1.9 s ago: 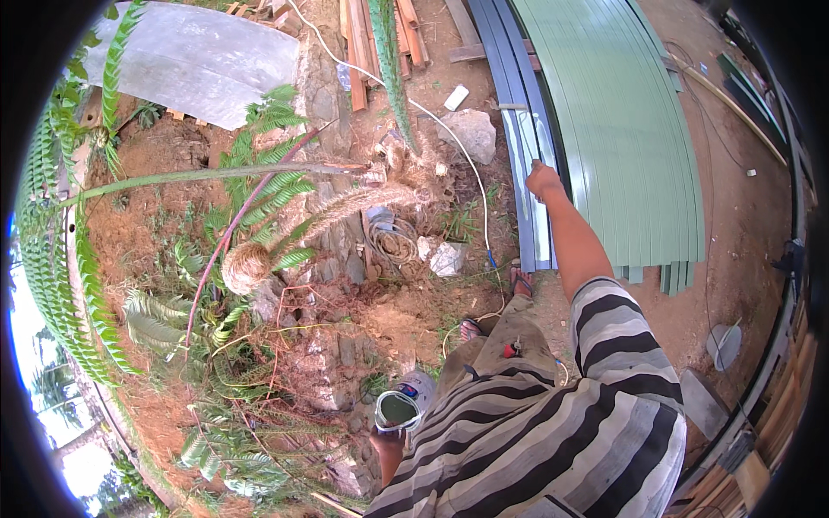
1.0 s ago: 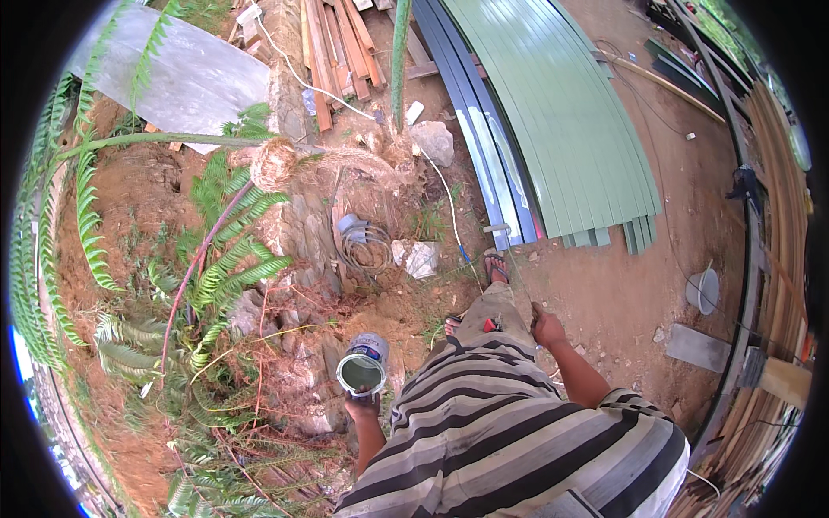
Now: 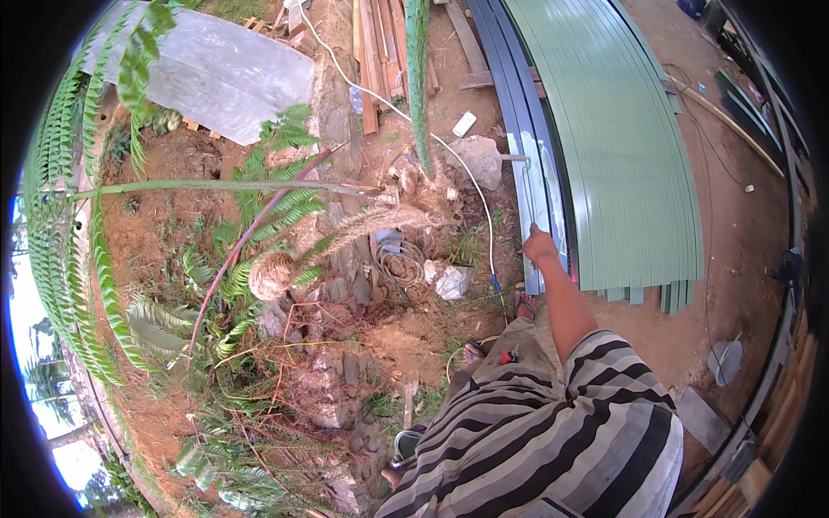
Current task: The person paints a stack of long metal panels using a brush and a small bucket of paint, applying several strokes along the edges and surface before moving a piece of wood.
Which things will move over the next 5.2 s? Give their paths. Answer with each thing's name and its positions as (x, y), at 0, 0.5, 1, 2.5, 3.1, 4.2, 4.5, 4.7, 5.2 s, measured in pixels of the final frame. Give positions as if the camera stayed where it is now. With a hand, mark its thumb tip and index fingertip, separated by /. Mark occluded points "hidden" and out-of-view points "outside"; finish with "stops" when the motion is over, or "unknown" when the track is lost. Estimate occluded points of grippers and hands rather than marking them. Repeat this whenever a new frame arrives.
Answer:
long-handled mini paint roller: (528, 190) (527, 159) (534, 306) (539, 279) (537, 350) (563, 354) (567, 351) (569, 348) (565, 342)
open can of green paint: (409, 444) (407, 424) (387, 400) (394, 407) (397, 415) (402, 404) (410, 387) (409, 371) (402, 378)
left hand: (388, 454)/(396, 449) (379, 452)/(389, 444) (357, 409)/(366, 404) (367, 429)/(376, 421) (374, 422)/(382, 418) (378, 411)/(387, 408) (376, 395)/(387, 392) (377, 389)/(389, 385) (372, 388)/(384, 386)
right hand: (533, 235)/(532, 232) (535, 201)/(533, 198) (542, 366)/(543, 348) (549, 333)/(551, 314) (548, 399)/(553, 380) (564, 411)/(569, 392) (569, 410)/(574, 392) (571, 410)/(576, 391) (566, 402)/(571, 382)

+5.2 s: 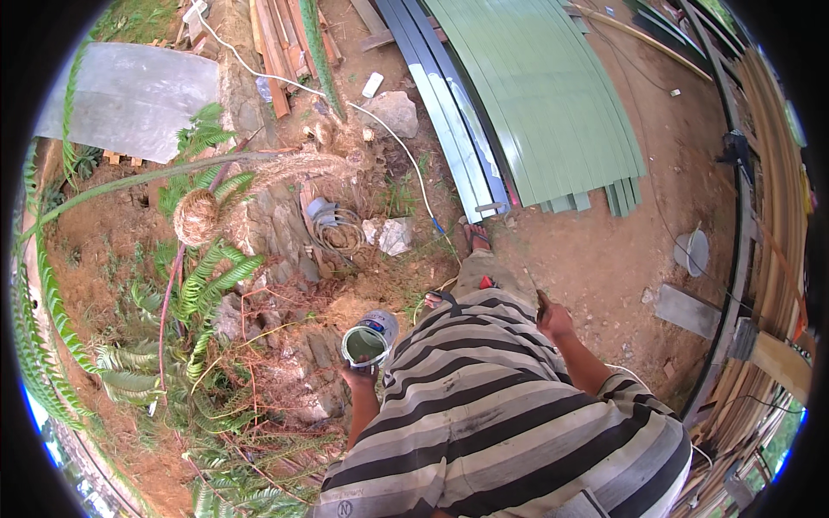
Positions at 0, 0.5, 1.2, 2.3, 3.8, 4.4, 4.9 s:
long-handled mini paint roller: (521, 253) (517, 237) (495, 174) (507, 125) (512, 194) (502, 193) (495, 200)
open can of green paint: (369, 341) (382, 350) (380, 344) (415, 377) (416, 365) (412, 393) (420, 413)
left hand: (343, 360)/(354, 354) (364, 362)/(374, 360) (355, 370)/(367, 362) (391, 401)/(398, 392) (393, 390)/(402, 381) (391, 419)/(399, 412) (400, 434)/(406, 428)
right hand: (543, 311)/(541, 290) (539, 298)/(539, 277) (521, 225)/(516, 209) (535, 175)/(528, 159) (539, 246)/(537, 227) (515, 267)/(518, 261) (511, 264)/(516, 266)

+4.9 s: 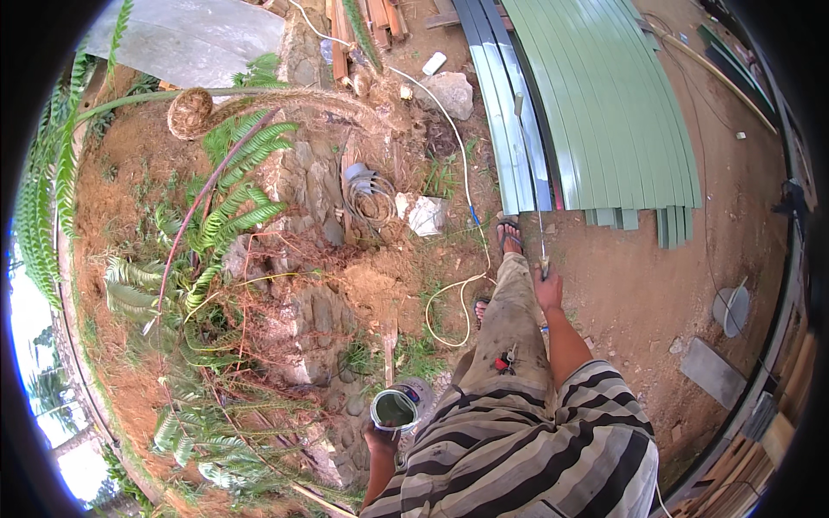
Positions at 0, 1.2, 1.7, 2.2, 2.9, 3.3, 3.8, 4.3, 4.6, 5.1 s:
long-handled mini paint roller: (535, 192) (539, 225) (552, 263) (520, 114) (539, 154) (562, 276) (551, 133) (538, 82) (564, 189) (576, 263)
open can of green paint: (400, 405) (407, 402) (413, 379) (404, 357) (407, 316) (389, 352) (390, 343) (421, 291) (418, 317) (395, 388)
left hand: (372, 421)/(382, 417) (377, 418)/(387, 414) (385, 398)/(398, 395) (371, 380)/(384, 375) (370, 341)/(383, 336) (367, 358)/(378, 360) (356, 364)/(370, 359) (374, 333)/(387, 331) (388, 338)/(400, 335) (379, 391)/(390, 389)
right hand: (539, 266)/(545, 271) (547, 292)/(554, 295) (563, 326)/(573, 316) (532, 165)/(538, 163) (561, 209)/(567, 195) (575, 343)/(583, 331) (569, 188)/(574, 183) (556, 122)/(560, 124) (588, 247)/(592, 240) (589, 319)/(596, 309)

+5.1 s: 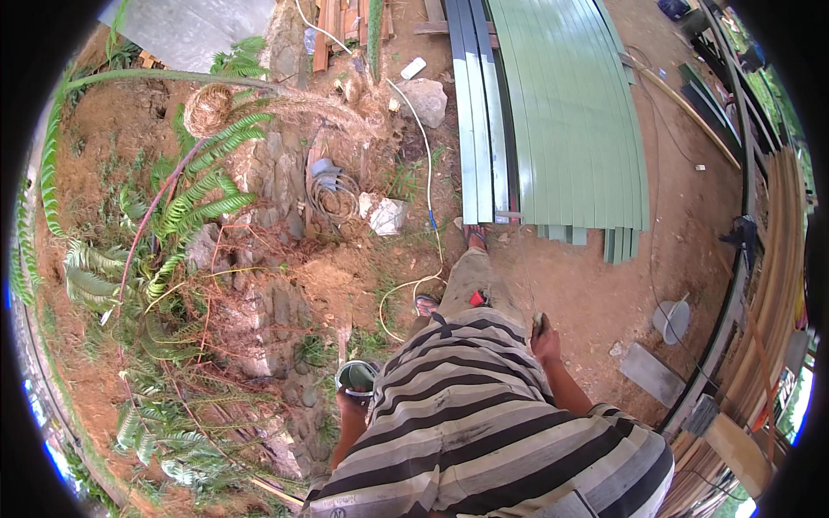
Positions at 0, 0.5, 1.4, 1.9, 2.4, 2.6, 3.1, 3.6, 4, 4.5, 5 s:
long-handled mini paint roller: (528, 275) (518, 154) (507, 93) (505, 140) (509, 264) (504, 294) (522, 265) (518, 303) (527, 278) (520, 241) (514, 148)
open can of green paint: (358, 379) (380, 332) (384, 353) (392, 364) (353, 355) (352, 372) (360, 394) (362, 359) (365, 362) (365, 372) (368, 363)
left hand: (342, 382)/(352, 381) (350, 356)/(362, 351) (362, 377)/(372, 372) (364, 387)/(373, 381) (341, 377)/(350, 376) (336, 384)/(344, 385) (348, 398)/(354, 402) (347, 378)/(354, 378) (347, 371)/(356, 372) (351, 381)/(358, 380) (346, 391)/(356, 384)
right hand: (537, 323)/(544, 315) (536, 204)/(539, 202) (521, 127)/(525, 131) (523, 174)/(528, 178) (522, 311)/(527, 308) (517, 339)/(523, 330) (531, 306)/(535, 303) (538, 340)/(543, 335) (538, 323)/(542, 316) (535, 283)/(537, 282) (531, 180)/(537, 186)

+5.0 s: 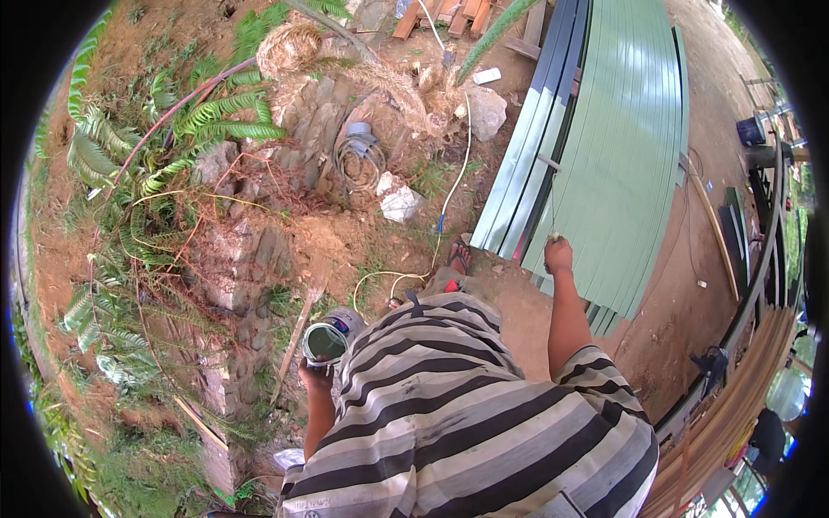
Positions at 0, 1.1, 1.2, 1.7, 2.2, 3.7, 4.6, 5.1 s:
long-handled mini paint roller: (552, 201) (565, 113) (565, 122) (521, 213) (482, 305) (508, 190) (485, 258) (520, 169)
open can of green paint: (332, 337) (337, 365) (337, 355) (311, 323) (299, 310) (317, 334) (297, 339) (315, 320)
left hand: (301, 355)/(313, 351) (312, 384)/(321, 377) (310, 378)/(319, 371) (291, 332)/(298, 327) (282, 320)/(288, 323) (291, 345)/(300, 340) (273, 346)/(282, 347) (285, 340)/(297, 337)
right hand: (554, 238)/(555, 244) (568, 141)/(567, 152) (565, 150)/(563, 161) (520, 255)/(523, 260) (475, 350)/(484, 346) (514, 225)/(519, 232) (480, 303)/(484, 305) (523, 203)/(524, 213)

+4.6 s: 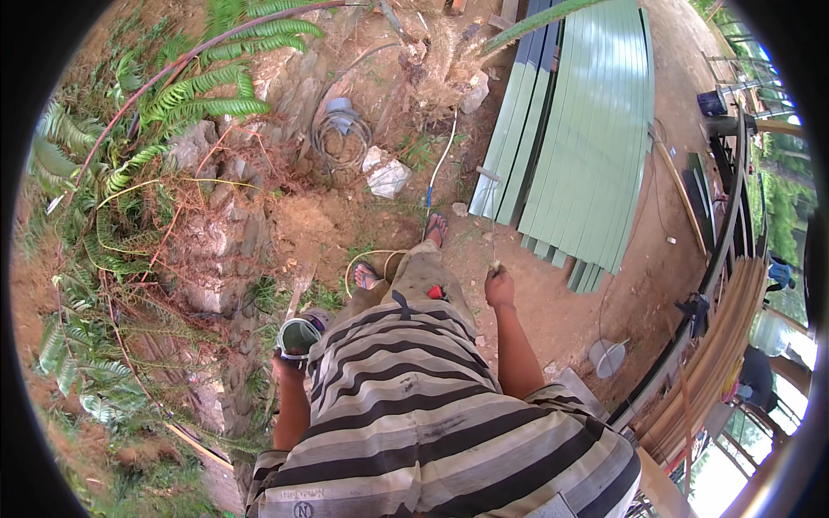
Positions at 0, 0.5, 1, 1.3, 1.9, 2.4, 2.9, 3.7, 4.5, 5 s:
long-handled mini paint roller: (494, 223) (519, 138) (503, 171) (490, 208) (484, 272) (494, 228) (520, 164) (561, 121) (546, 150) (546, 140)
open can of green paint: (303, 334) (323, 308) (310, 311) (295, 323) (287, 315) (297, 303) (315, 303) (334, 336) (320, 278) (329, 286)
left hand: (278, 346)/(288, 346) (295, 336)/(306, 331) (283, 325)/(294, 324) (275, 334)/(283, 335) (265, 325)/(274, 328) (274, 315)/(283, 317) (287, 321)/(297, 317) (310, 354)/(320, 347) (287, 306)/(298, 301) (292, 308)/(303, 303)
right hand: (495, 267)/(497, 269) (524, 170)/(525, 179) (508, 207)/(510, 214) (499, 252)/(503, 255) (484, 316)/(489, 312) (497, 272)/(499, 274) (524, 200)/(527, 204) (564, 163)/(570, 155) (537, 194)/(547, 182) (548, 177)/(551, 175)

